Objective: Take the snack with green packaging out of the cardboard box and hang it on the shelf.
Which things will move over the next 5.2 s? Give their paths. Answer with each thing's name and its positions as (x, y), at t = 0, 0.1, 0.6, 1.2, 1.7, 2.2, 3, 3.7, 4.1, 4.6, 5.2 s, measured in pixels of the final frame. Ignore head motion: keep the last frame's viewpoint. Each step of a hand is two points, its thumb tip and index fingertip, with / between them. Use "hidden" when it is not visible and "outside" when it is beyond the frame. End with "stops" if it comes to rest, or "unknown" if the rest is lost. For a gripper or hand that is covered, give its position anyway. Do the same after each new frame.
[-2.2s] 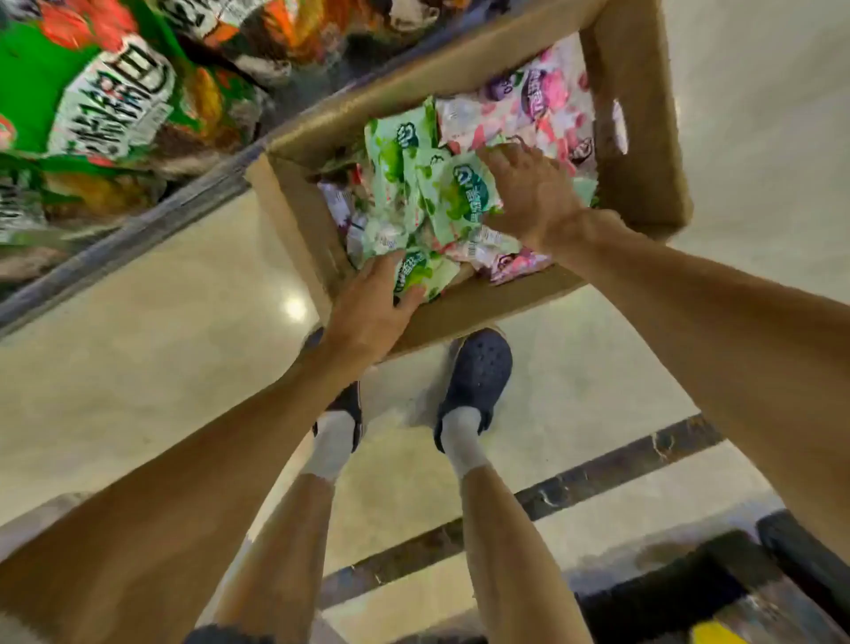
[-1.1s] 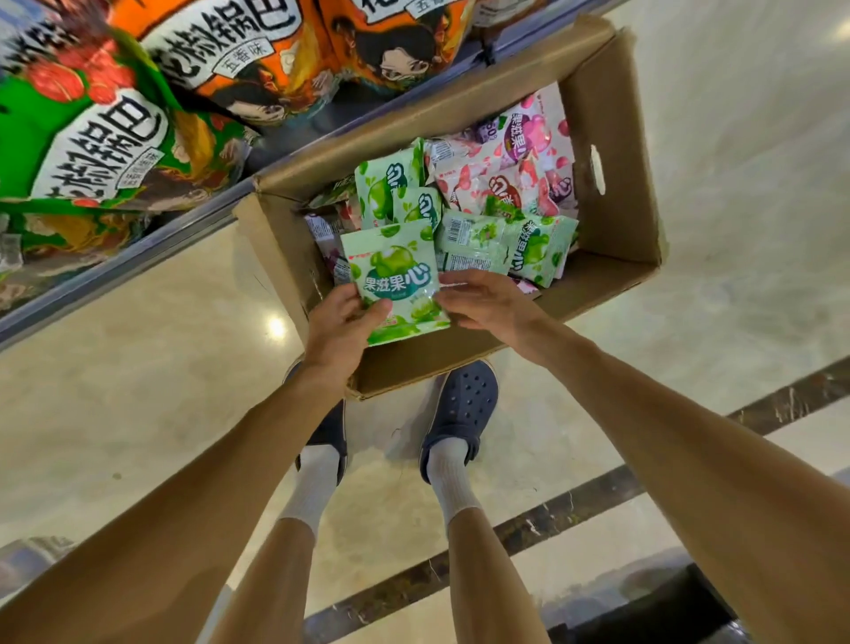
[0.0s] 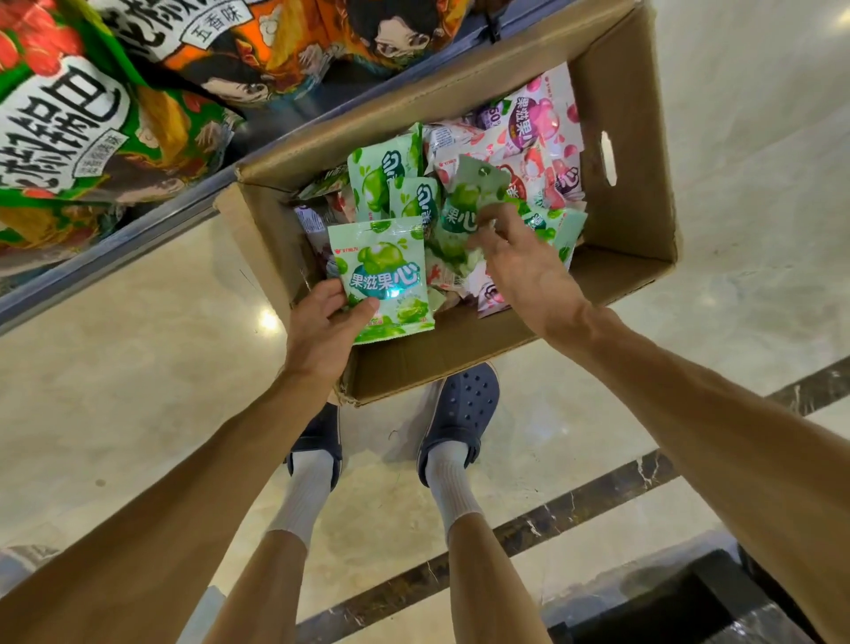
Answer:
green apple candy packet: (382, 279) (384, 280) (382, 277) (374, 288) (261, 466) hidden hidden hidden hidden hidden hidden
green apple candy packet: (469, 210) (482, 212) (496, 221) (507, 270) outside hidden hidden hidden hidden hidden hidden
left hand: (378, 302)/(362, 282) (378, 302)/(361, 281) (377, 298)/(362, 279) (365, 325)/(350, 304) outside unknown
right hand: (489, 253)/(475, 240) (507, 264)/(482, 250) (475, 233)/(518, 238) (497, 281)/(510, 272) outside/(646, 559) unknown

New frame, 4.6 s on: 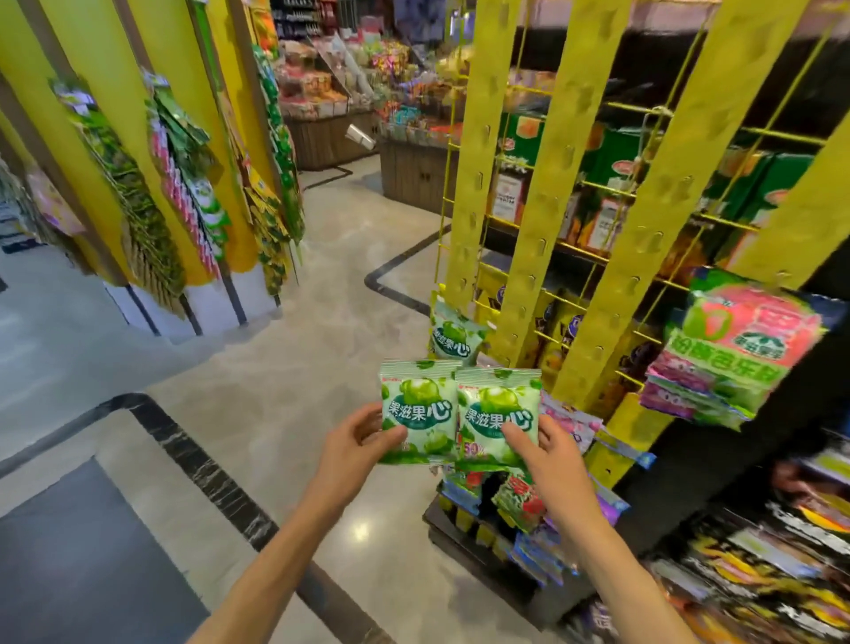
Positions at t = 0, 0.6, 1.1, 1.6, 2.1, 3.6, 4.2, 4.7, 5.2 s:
green apple candy packet: (420, 412) (452, 343) (466, 321) (455, 328) (447, 316) (450, 340) (450, 340) (450, 340) hidden
green apple candy packet: (497, 418) (486, 372) (480, 372) (484, 373) (463, 355) (455, 298) (455, 297) (455, 297) hidden
left hand: (402, 430)/(400, 407) (424, 342)/(427, 330) (436, 318)/(441, 308) (430, 325)/(433, 314) (415, 317)/(411, 297) (424, 305)/(431, 272) (411, 366)/(420, 330) (517, 517)/(530, 476) outside
right hand: (507, 424)/(516, 411) (482, 359)/(508, 360) (481, 374)/(491, 368) (482, 373)/(492, 364) (464, 357)/(474, 351) (464, 309)/(479, 305) (446, 378)/(484, 355) (543, 557)/(602, 519) outside

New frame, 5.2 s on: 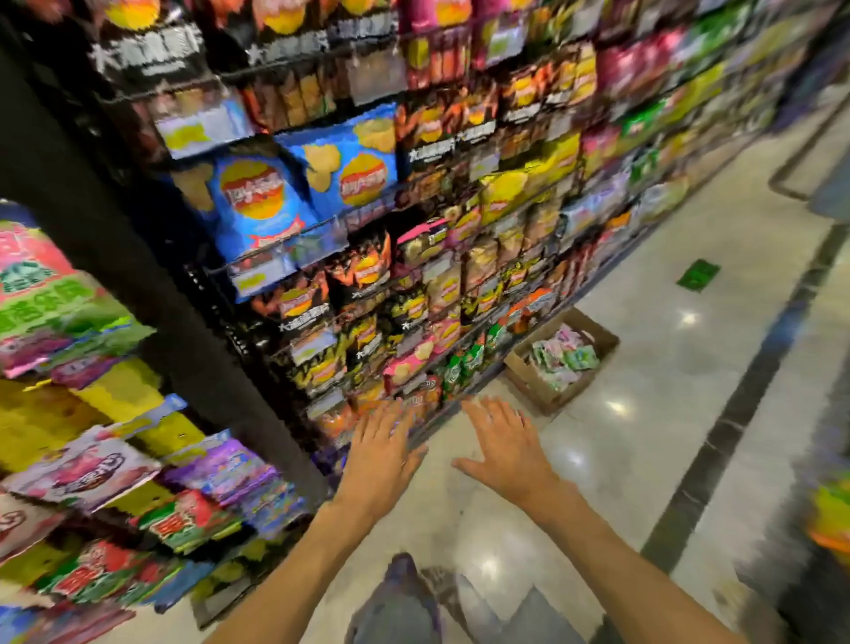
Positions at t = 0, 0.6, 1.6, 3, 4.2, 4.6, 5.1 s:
green apple candy packet: hidden hidden (547, 359) (547, 359) (583, 357) (581, 364) (579, 365)
left hand: (427, 438)/(411, 414) (578, 330)/(578, 309) (606, 276)/(594, 267) (538, 357)/(535, 362) (551, 356)/(545, 360) (545, 360)/(545, 360) (554, 362)/(536, 366)
right hand: (447, 457)/(466, 402) (597, 344)/(626, 318) (633, 276)/(637, 261) (564, 363)/(568, 358) (585, 349)/(585, 349) (583, 355)/(583, 355) (581, 355)/(581, 356)

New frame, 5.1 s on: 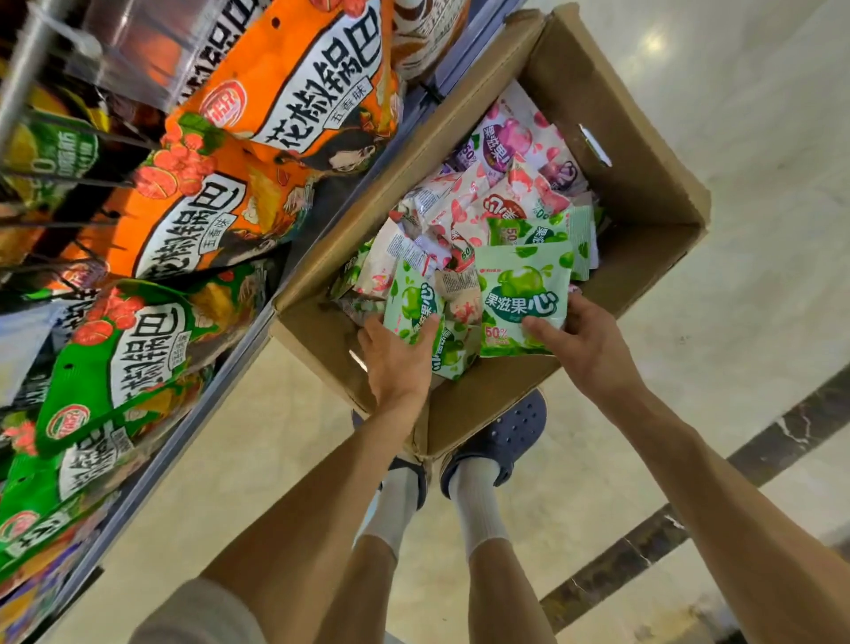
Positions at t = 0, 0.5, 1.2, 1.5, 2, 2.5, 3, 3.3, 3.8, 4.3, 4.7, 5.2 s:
green apple candy packet: (413, 305) (414, 303) (336, 402) hidden hidden hidden hidden hidden hidden hidden hidden hidden
green apple candy packet: (523, 300) (521, 315) (619, 450) hidden hidden hidden hidden hidden hidden hidden hidden hidden
left hand: (436, 316)/(384, 314) (399, 322)/(401, 316) (236, 574)/(298, 440) unknown
right hand: (525, 319)/(531, 301) (529, 335)/(530, 319) outside/(594, 572) unknown

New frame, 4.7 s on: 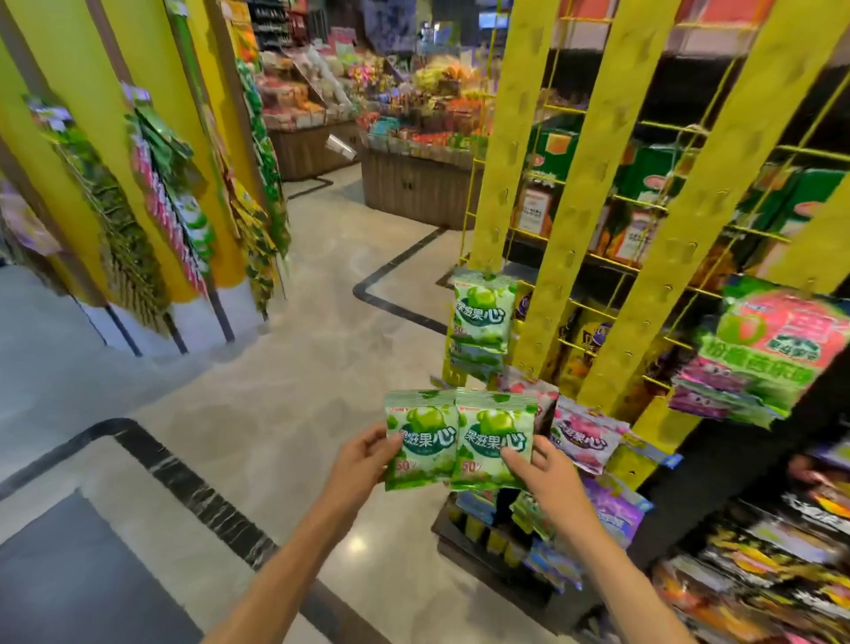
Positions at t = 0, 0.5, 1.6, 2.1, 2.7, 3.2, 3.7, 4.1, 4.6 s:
green apple candy packet: (421, 438) (453, 339) (481, 277) (478, 290) (478, 290) (478, 290) (478, 290) (478, 290) hidden
green apple candy packet: (494, 440) (524, 378) (524, 354) (500, 297) (504, 246) (502, 257) (496, 270) stops
left hand: (401, 439)/(411, 434) (431, 328)/(441, 327) (452, 273)/(450, 257) (452, 290)/(455, 252) (458, 239)/(463, 203) (454, 266)/(456, 221) (435, 322)/(442, 276) (497, 439)/(507, 397) outside
right hand: (501, 447)/(509, 436) (504, 369)/(529, 368) (512, 351)/(517, 344) (489, 294)/(498, 290) (506, 247)/(532, 214) (498, 279)/(526, 227) (476, 343)/(520, 292) (530, 481)/(580, 426) outside

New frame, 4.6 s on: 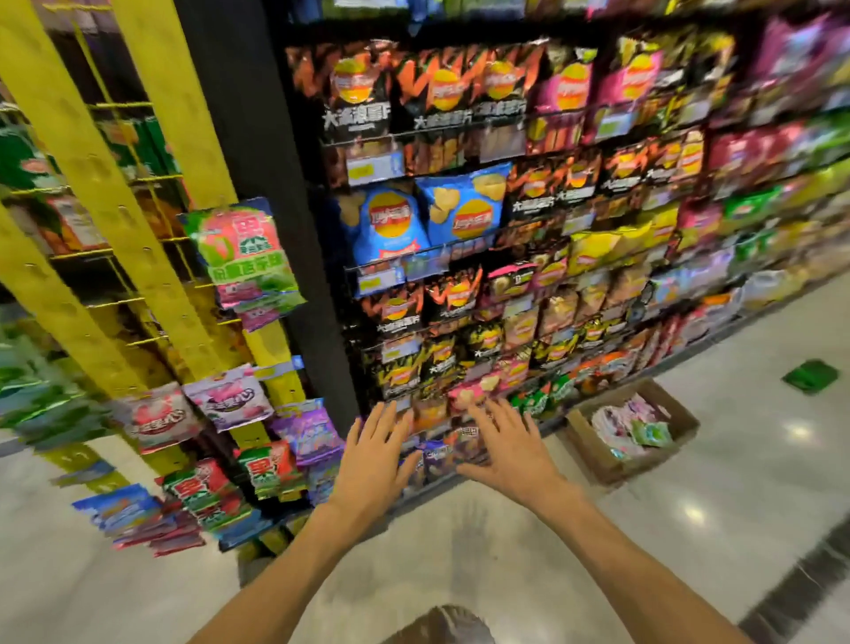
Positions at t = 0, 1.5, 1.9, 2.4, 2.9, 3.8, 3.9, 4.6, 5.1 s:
green apple candy packet: hidden (609, 451) (609, 451) (609, 451) (595, 440) (607, 441) (607, 441) (598, 429) (592, 426)
left hand: (421, 449)/(406, 429) (689, 328)/(669, 330) (663, 360)/(655, 352) (614, 409)/(607, 410) (599, 416)/(597, 416) (612, 424)/(608, 421) (612, 423)/(609, 421) (600, 419)/(601, 413) (596, 416)/(594, 411)
right hand: (453, 463)/(470, 399) (711, 356)/(726, 341) (687, 366)/(694, 362) (622, 425)/(628, 426) (605, 443)/(604, 441) (625, 427)/(629, 431) (622, 427)/(625, 432) (612, 452)/(610, 461) (617, 446)/(618, 454)

